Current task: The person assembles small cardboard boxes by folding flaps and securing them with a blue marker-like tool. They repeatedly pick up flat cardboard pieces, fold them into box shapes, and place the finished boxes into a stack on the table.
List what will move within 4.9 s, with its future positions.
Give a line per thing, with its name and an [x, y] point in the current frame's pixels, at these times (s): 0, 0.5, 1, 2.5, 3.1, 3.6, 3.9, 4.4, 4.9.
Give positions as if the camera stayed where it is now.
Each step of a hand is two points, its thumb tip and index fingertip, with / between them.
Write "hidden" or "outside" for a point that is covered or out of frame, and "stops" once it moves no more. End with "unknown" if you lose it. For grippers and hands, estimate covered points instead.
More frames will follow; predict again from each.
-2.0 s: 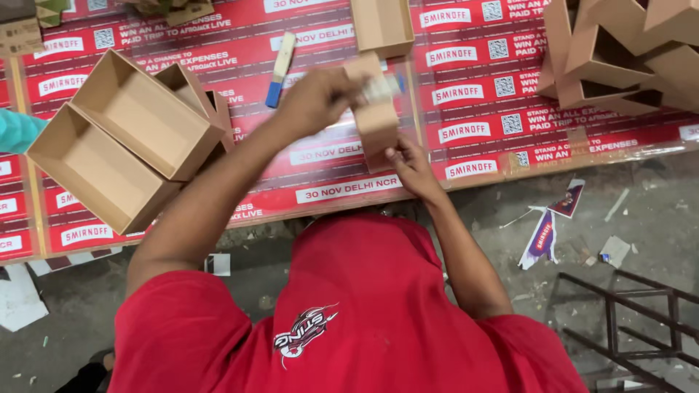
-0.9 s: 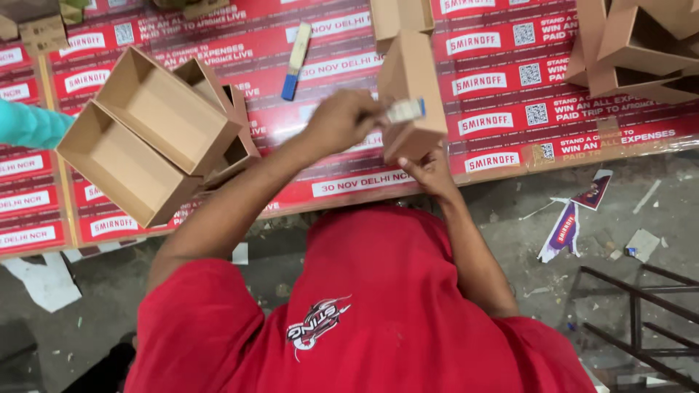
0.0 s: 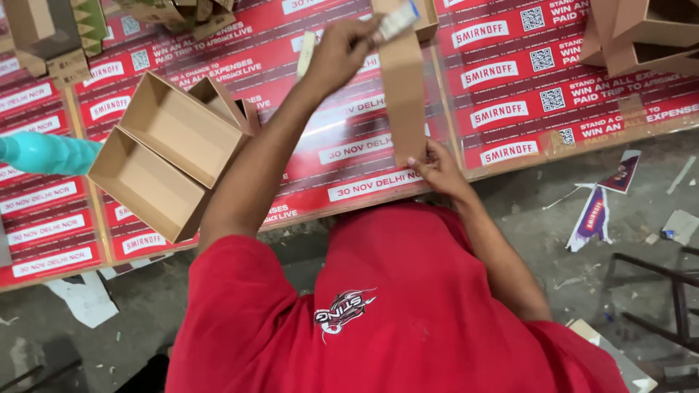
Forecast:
flat scraper tool with blue tip: [393, 23] [432, 114] [428, 129] [457, 142] [429, 141] [410, 32] [432, 134] [410, 136] [373, 28]
brown open cardboard box: [403, 87] [422, 100] [447, 103] [438, 114] [409, 98] [415, 107] [416, 114] [396, 114] [414, 121]
left hand: [365, 34]/[371, 27] [405, 120]/[425, 97] [410, 136]/[419, 123] [425, 149]/[446, 131] [408, 147]/[427, 132] [396, 37]/[399, 25] [405, 144]/[422, 126] [391, 140]/[403, 124] [366, 36]/[363, 26]
right hand: [408, 157]/[406, 139] [423, 142]/[421, 127] [416, 160]/[422, 142] [436, 151]/[435, 146] [420, 160]/[417, 151] [425, 161]/[425, 139] [414, 159]/[416, 139] [410, 173]/[408, 158] [469, 139]/[457, 134]

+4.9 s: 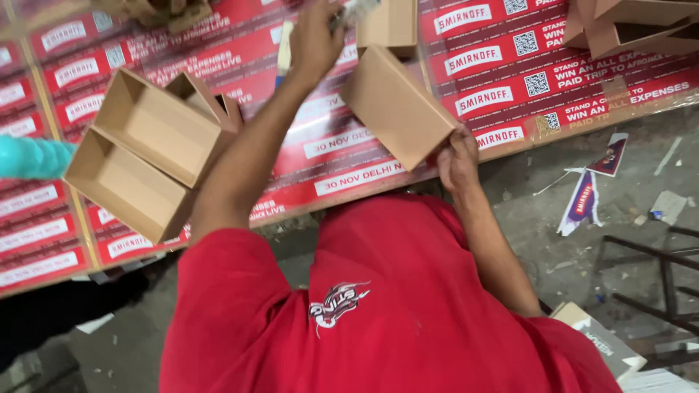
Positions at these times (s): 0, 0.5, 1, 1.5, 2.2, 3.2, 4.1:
flat scraper tool with blue tip: [352, 11] [352, 52] [424, 108] [321, 95] [326, 109] [378, 131] [322, 97]
brown open cardboard box: [398, 107] [389, 110] [368, 103] [377, 127] [376, 107] [368, 110] [420, 65]
left hand: [345, 20]/[341, 9] [348, 70]/[341, 57] [416, 124]/[412, 110] [330, 100]/[337, 88] [329, 142]/[321, 118] [404, 147]/[402, 139] [319, 109]/[315, 94]
right hand: [454, 123]/[442, 119] [399, 156]/[439, 89] [397, 149]/[441, 89] [415, 159]/[428, 90] [403, 149]/[429, 88] [400, 151]/[436, 88] [465, 95]/[452, 91]

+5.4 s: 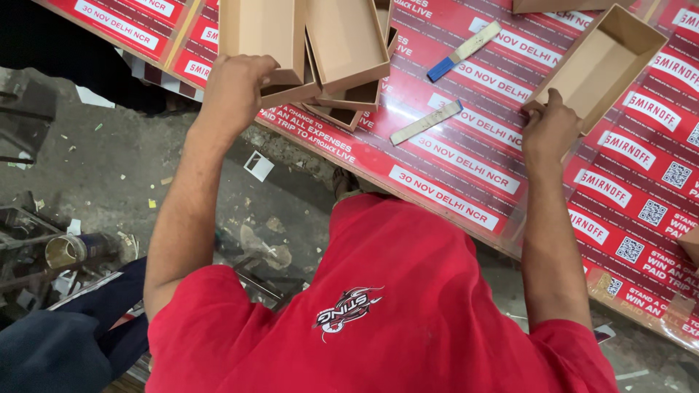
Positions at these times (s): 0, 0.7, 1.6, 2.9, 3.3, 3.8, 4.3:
flat scraper tool with blue tip: [426, 122] [432, 120] [526, 128] [599, 123] [554, 202] [565, 113] [554, 147]
brown open cardboard box: [597, 69] [534, 128] [533, 143] [542, 151] [565, 169] [542, 176] [544, 168]
left hand: [260, 75]/[269, 73] [425, 130]/[419, 98] [502, 119]/[543, 121] [583, 130]/[597, 124] [536, 202]/[565, 194] [552, 111]/[574, 103] [545, 149]/[567, 137]
right hand: [536, 111]/[549, 92] [518, 184]/[523, 179] [511, 199]/[504, 194] [520, 182]/[530, 175] [527, 195]/[544, 185] [501, 219]/[512, 205] [499, 210]/[505, 200]

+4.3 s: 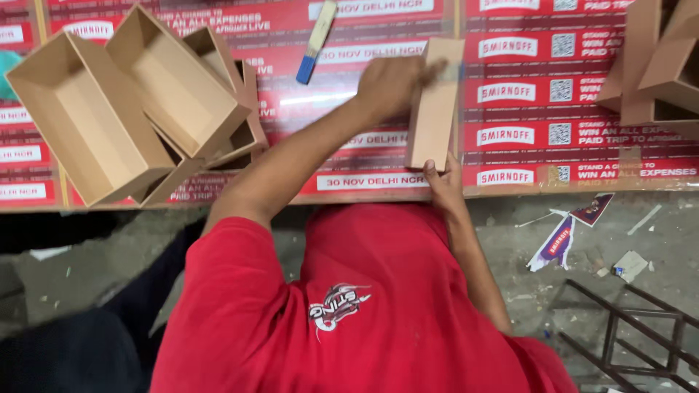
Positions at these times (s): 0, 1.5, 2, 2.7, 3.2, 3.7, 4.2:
flat scraper tool with blue tip: [443, 73] [400, 64] [409, 71] [445, 76] [393, 107] [324, 131] [313, 150]
brown open cardboard box: [436, 104] [436, 138] [429, 107] [430, 112] [431, 97] [432, 92] [527, 66]
left hand: [428, 85]/[440, 63] [389, 73]/[385, 71] [419, 85]/[429, 77] [479, 98]/[482, 94] [394, 114]/[390, 107] [329, 131]/[331, 130] [314, 136]/[318, 135]
right hand: [424, 159]/[426, 146] [501, 95]/[477, 82] [408, 170]/[430, 115] [414, 167]/[478, 143] [431, 152]/[454, 121] [416, 146]/[406, 128] [463, 73]/[466, 44]

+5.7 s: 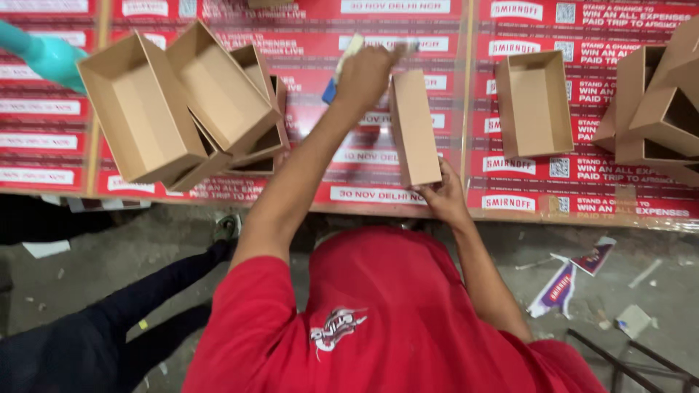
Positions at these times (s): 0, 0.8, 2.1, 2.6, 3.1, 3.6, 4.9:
flat scraper tool with blue tip: [400, 51] [378, 143] [418, 162] [410, 142] [380, 50] [428, 185] [393, 64]
brown open cardboard box: [415, 128] [406, 123] [409, 139] [398, 115] [411, 128] [414, 126] [402, 135]
left hand: [385, 63]/[401, 46] [375, 150]/[375, 139] [405, 175]/[417, 161] [394, 150]/[407, 133] [379, 52]/[378, 49] [408, 185]/[418, 182] [391, 75]/[394, 68]
right hand: [410, 185]/[422, 157] [412, 163]/[410, 139] [416, 171]/[409, 151] [410, 185]/[408, 165] [408, 180]/[406, 167] [410, 184]/[411, 163] [394, 175]/[396, 152]

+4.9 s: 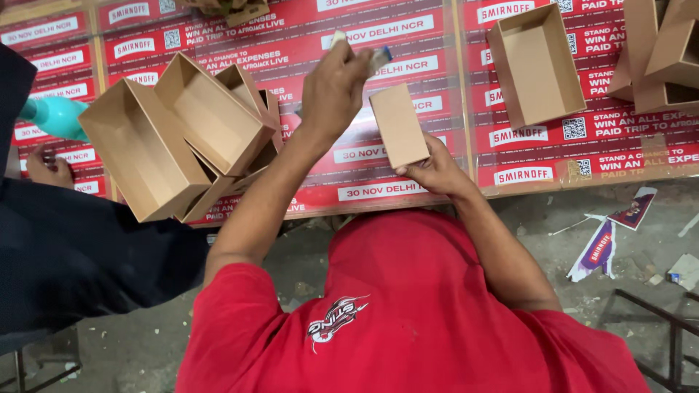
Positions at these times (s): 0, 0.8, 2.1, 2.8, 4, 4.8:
flat scraper tool with blue tip: [374, 59] [379, 146] [401, 171] [372, 61] [389, 135] [396, 135]
brown open cardboard box: [536, 67] [536, 67] [536, 67] [536, 67] [537, 64] [498, 113]
brown open cardboard box: [399, 127] [398, 132] [398, 119] [405, 116] [437, 123] [434, 121]
left hand: [374, 70]/[376, 62] [372, 159]/[376, 139] [385, 178]/[399, 165] [370, 73]/[378, 61] [390, 138]/[391, 133] [407, 129]/[393, 115]
right hand: [397, 168]/[396, 145] [409, 162]/[401, 135] [415, 154]/[408, 125] [406, 158]/[406, 141] [513, 104]/[519, 90] [456, 141]/[472, 148]

